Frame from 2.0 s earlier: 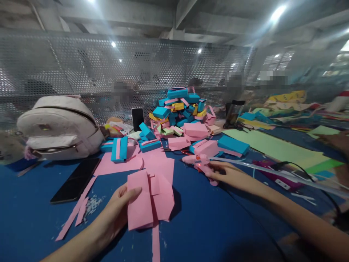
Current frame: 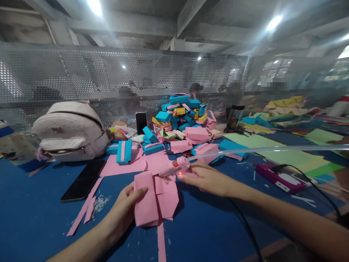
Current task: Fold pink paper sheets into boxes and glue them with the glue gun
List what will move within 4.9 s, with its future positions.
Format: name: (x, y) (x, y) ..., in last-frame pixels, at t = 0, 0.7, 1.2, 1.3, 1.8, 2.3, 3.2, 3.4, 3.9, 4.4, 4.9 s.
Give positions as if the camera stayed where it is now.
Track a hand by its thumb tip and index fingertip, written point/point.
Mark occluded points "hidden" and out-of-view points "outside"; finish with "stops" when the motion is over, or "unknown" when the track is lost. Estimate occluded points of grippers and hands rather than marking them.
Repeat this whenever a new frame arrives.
pink hot glue gun: (179, 167) (179, 166) (187, 161) (190, 162) (208, 168) (212, 171) stops
left hand: (150, 185)/(157, 183) (149, 186)/(156, 181) (149, 185)/(154, 182) (149, 186)/(154, 183) (150, 187)/(155, 184) (152, 187)/(154, 187) (150, 188)/(154, 187) (150, 188)/(154, 186) (149, 188)/(154, 181) (148, 188)/(153, 183) (148, 188)/(153, 189)
right hand: (178, 174)/(171, 175) (180, 172)/(174, 177) (186, 168)/(191, 176) (189, 169)/(192, 176) (206, 175)/(202, 173) (222, 201)/(217, 194) (157, 172)/(158, 171) stops

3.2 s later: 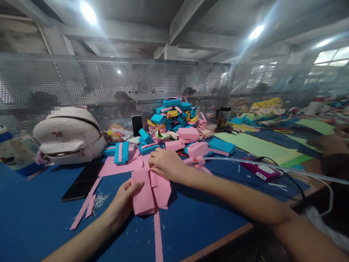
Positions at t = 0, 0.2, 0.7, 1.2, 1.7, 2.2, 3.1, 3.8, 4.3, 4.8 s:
pink paper box with strap: (149, 190) (150, 190) (149, 191) (149, 190) (148, 190) (148, 190) (136, 178) (141, 183) stops
left hand: (146, 180)/(150, 181) (146, 181)/(150, 180) (145, 180)/(150, 176) (144, 181)/(149, 177) (145, 181)/(149, 182) (144, 182)/(149, 178) (131, 172)/(131, 170) unknown
right hand: (152, 167)/(153, 167) (151, 169)/(153, 167) (151, 169)/(152, 168) (150, 169)/(151, 169) (151, 169)/(153, 168) (149, 169)/(152, 171) (153, 194)/(151, 195) (164, 231)/(166, 225) (164, 234)/(165, 225) (163, 216)/(170, 220)

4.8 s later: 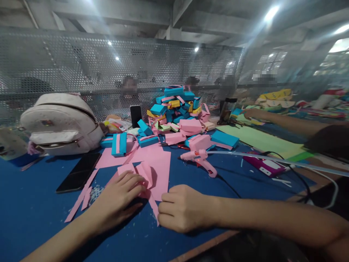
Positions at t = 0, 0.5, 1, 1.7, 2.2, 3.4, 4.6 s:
pink paper box with strap: (139, 177) (137, 180) (137, 178) (145, 193) (147, 194) (147, 195) (149, 192)
left hand: (141, 202)/(151, 191) (131, 195)/(141, 172) (130, 186)/(142, 172) (138, 205)/(152, 189) (139, 206)/(152, 191) (144, 208)/(154, 193) (142, 206)/(152, 193)
right hand: (161, 213)/(168, 217) (158, 212)/(164, 208) (160, 212)/(162, 209) (162, 208)/(166, 203) (164, 211)/(166, 207) (162, 199)/(164, 203) (207, 170)/(206, 162)

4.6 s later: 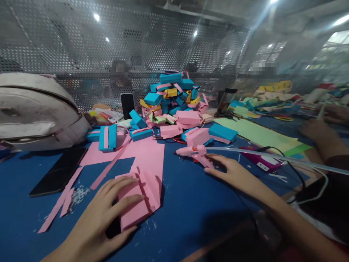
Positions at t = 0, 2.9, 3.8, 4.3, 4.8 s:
pink hot glue gun: (196, 154) (181, 192) (197, 157) (199, 159) (199, 159)
right hand: (204, 168)/(203, 158) (189, 203)/(184, 209) (198, 164)/(199, 169) (205, 195)/(198, 186) (149, 217)/(154, 209)

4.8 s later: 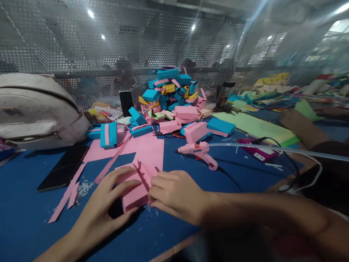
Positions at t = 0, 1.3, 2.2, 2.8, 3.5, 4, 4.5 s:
pink paper box with strap: (138, 186) (137, 188) (135, 186) (128, 179) (125, 177) stops
left hand: (134, 201)/(141, 182) (133, 204)/(141, 186) (130, 201)/(137, 180) (123, 191)/(127, 170) (122, 188)/(124, 166) (122, 190)/(122, 167) (121, 191)/(123, 169)
right hand: (151, 204)/(155, 198) (152, 197)/(154, 193) (149, 195)/(153, 194) (168, 184)/(166, 186) (171, 225)/(158, 208) (154, 204)/(157, 201) (155, 200)/(156, 201)

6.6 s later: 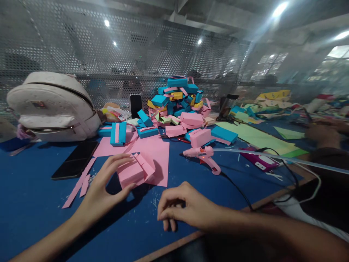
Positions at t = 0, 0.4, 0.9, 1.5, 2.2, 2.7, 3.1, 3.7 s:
pink paper box with strap: (136, 170) (131, 166) (130, 163) (128, 163) (127, 163) (126, 161) (132, 166) (131, 166)
left hand: (134, 180)/(134, 160) (129, 175)/(130, 156) (128, 175)/(129, 156) (129, 173)/(129, 154) (126, 172)/(128, 154) (124, 173)/(125, 155) (128, 183)/(132, 163) (127, 183)/(132, 164)
right hand: (159, 217)/(161, 223) outside (159, 171)/(157, 173) (161, 156)/(159, 158) (161, 146)/(157, 156) (154, 160)/(154, 163) (150, 142)/(151, 146) (156, 136)/(156, 139)

